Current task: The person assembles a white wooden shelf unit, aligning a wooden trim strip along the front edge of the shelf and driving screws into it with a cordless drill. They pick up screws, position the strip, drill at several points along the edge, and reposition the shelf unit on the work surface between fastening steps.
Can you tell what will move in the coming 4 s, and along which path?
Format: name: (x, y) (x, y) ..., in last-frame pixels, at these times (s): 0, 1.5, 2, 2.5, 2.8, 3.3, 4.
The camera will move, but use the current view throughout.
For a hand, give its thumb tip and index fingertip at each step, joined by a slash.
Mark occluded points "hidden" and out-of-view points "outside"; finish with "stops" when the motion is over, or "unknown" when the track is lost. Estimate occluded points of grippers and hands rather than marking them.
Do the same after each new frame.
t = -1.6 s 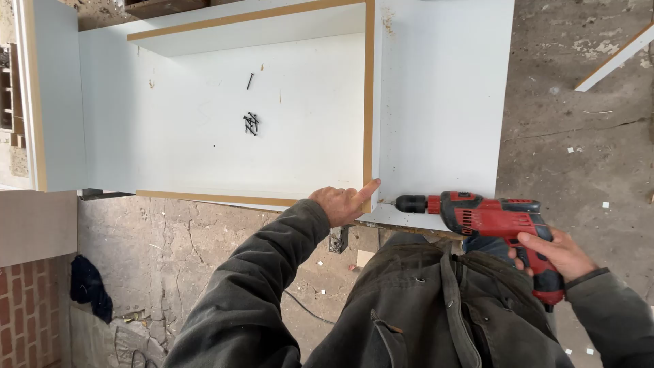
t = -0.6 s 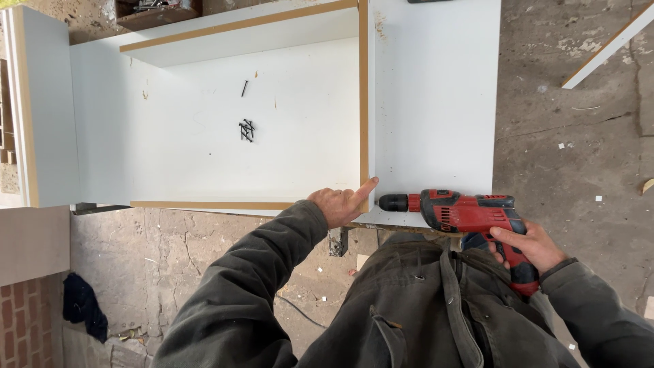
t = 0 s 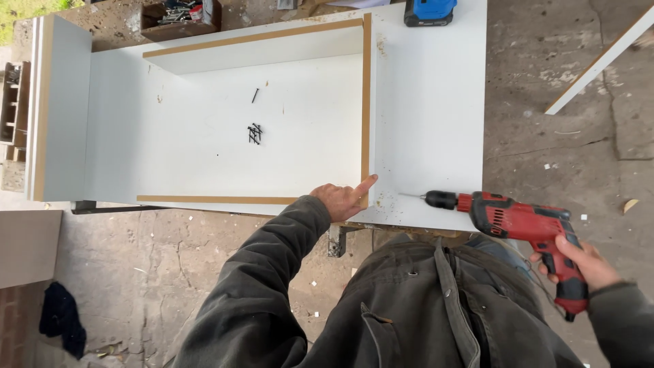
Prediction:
red corded drill: (521, 222) (456, 148) (454, 152) (451, 147) stops
white three-sided wooden shelf frame: (271, 118) (271, 118) (271, 118) (278, 129) (275, 124) (279, 127) (281, 128)
left hand: (364, 210)/(375, 176) (347, 211)/(335, 198) (348, 210)/(335, 200) (345, 215)/(331, 209) (343, 214)/(328, 206) (342, 213)/(332, 202) (339, 209)/(338, 202)
right hand: (560, 237)/(539, 238) (458, 179)/(473, 210) (448, 192)/(468, 195) (352, 191)/(370, 152) (350, 190)/(364, 147) (361, 185)/(374, 158) (360, 184)/(377, 170)

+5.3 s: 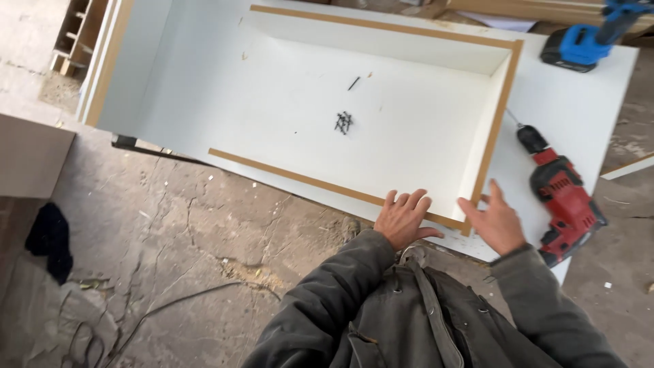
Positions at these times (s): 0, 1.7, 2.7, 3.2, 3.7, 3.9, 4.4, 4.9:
blue cordless drill: (598, 36) (647, 92) (611, 303) (613, 309) (589, 303) (579, 295) stops
white three-sided wooden shelf frame: (373, 118) (384, 93) (384, 93) (384, 93) (384, 93) (384, 93) (378, 95) (388, 93)
black screw: (354, 83) (415, 201) (512, 220) (507, 222) (489, 244) (481, 239) stops
left hand: (438, 235)/(423, 200) (408, 194)/(417, 193) (509, 215)/(515, 215) (513, 220)/(513, 224) (479, 237)/(471, 221) (473, 223)/(462, 185) (457, 234)/(440, 218) (460, 232)/(452, 212)
right hand: (462, 200)/(494, 181) outside/(652, 101) (598, 307)/(584, 288) (591, 313)/(581, 287) (580, 301)/(558, 288) (570, 291)/(549, 276) (566, 288)/(545, 277) (565, 287)/(543, 278)

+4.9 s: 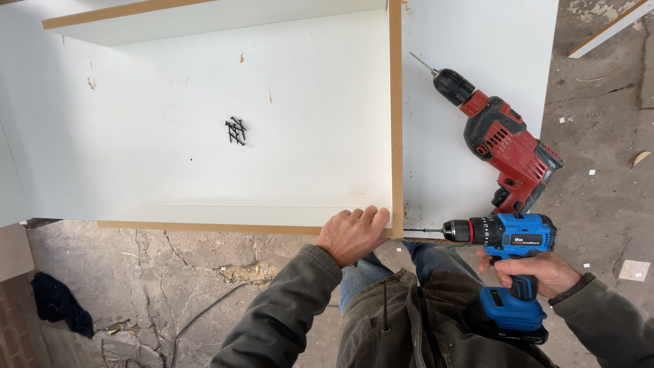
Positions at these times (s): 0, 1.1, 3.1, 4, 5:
blue cordless drill: (517, 258) (512, 259) hidden (459, 327) (488, 297)
white three-sided wooden shelf frame: (255, 108) (261, 109) (232, 112) stops
black screw: hidden hidden hidden (217, 120) (395, 274)
left hand: (387, 238)/(373, 220) (386, 225)/(409, 205) (228, 130)/(221, 136) (220, 132)/(222, 128) (381, 274)/(389, 272)
right hand: (501, 265)/(483, 252) (494, 267)/(489, 269) unknown

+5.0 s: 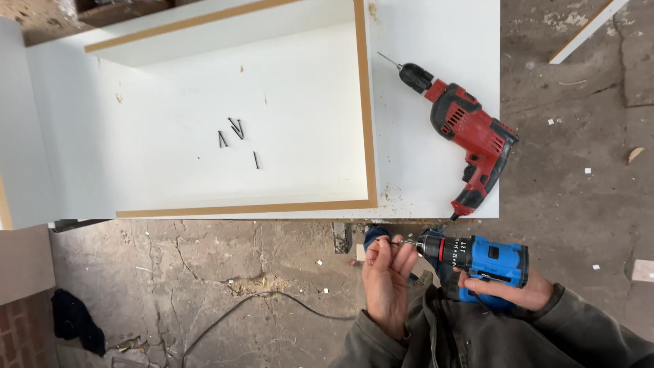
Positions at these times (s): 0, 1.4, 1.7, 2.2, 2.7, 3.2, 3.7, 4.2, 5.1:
blue cordless drill: (485, 266) (471, 227) (472, 227) (461, 223) (459, 220) (459, 220) (458, 220) (454, 223) (453, 223)
black screw: (393, 242) (389, 194) (388, 198) (380, 195) (379, 192) (378, 194) stops
left hand: (381, 243)/(388, 241) (387, 204)/(390, 202) (358, 209)/(347, 188) (345, 203)/(337, 205) (347, 197)/(339, 201) (348, 201)/(340, 201) (347, 201)/(339, 201) (339, 197)/(352, 167) (340, 196)/(356, 169)
right hand: (471, 288)/(463, 272) (460, 228)/(448, 229) (458, 223)/(447, 227) (447, 221)/(435, 224) (446, 216)/(435, 220) (447, 217)/(437, 221) (447, 217)/(435, 220) (443, 221)/(433, 223) (439, 220)/(430, 222)

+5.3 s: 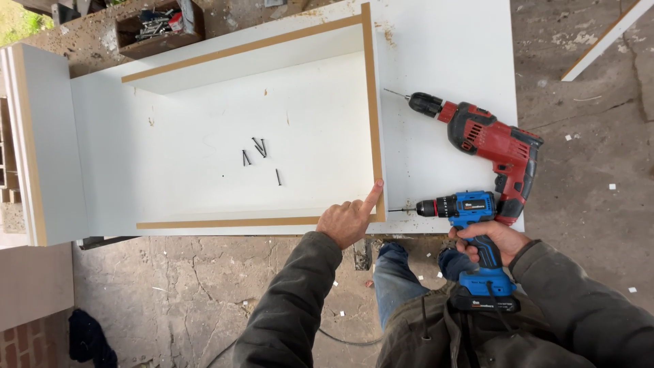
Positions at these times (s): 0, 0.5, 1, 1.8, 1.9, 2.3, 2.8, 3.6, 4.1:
blue cordless drill: (475, 235) (477, 234) (478, 233) (469, 231) (468, 231) (464, 231) (526, 253) (633, 253) (629, 259)
white three-sided wooden shelf frame: (268, 131) (268, 128) (268, 129) (270, 124) (271, 122) (272, 120) (275, 120) (277, 131) (274, 124)
left hand: (361, 208)/(376, 180) (361, 211)/(378, 180) (362, 212)/(377, 181) (365, 209)/(381, 180) (365, 208)/(382, 179) (367, 209)/(383, 179) (390, 212)/(367, 178) (386, 219)/(372, 211) (295, 170)/(288, 171)
right hand: (462, 231)/(453, 234) (463, 231)/(454, 233) (464, 230)/(457, 233) (453, 231)/(451, 233) (453, 230)/(450, 233) (450, 232)/(440, 233) (511, 265)/(495, 251) (604, 268)/(596, 249) (591, 281)/(589, 260)

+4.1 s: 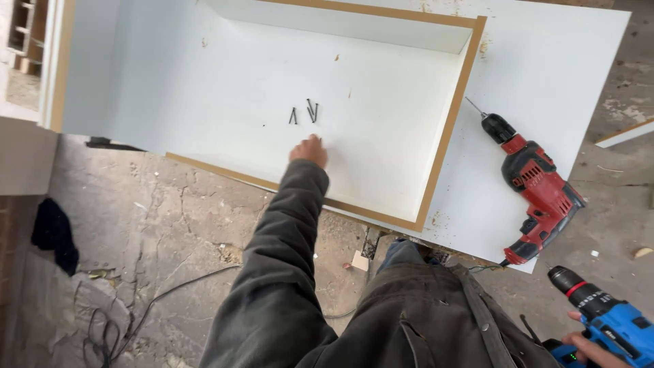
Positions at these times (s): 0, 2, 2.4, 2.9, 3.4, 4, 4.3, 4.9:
blue cordless drill: (611, 322) (552, 96) (571, 52) (567, 53) (591, 58) (608, 77) (609, 66) (599, 70)
white three-sided wooden shelf frame: (332, 107) (332, 107) (332, 107) (344, 59) outside stops
black screw: hidden outside outside outside outside (515, 16) outside (515, 6)
left hand: (327, 148)/(319, 146) outside/(496, 5) (460, 1)/outside (453, 6)/(460, 1) outside (511, 20)/(506, 14) outside (514, 5)/(521, 9)
right hand: (571, 331)/(573, 312) (558, 112)/(531, 115) (558, 61)/(528, 65) (558, 57)/(528, 66) (578, 62)/(550, 69) (595, 79)/(564, 84) (596, 68)/(562, 75) (586, 72)/(552, 79)

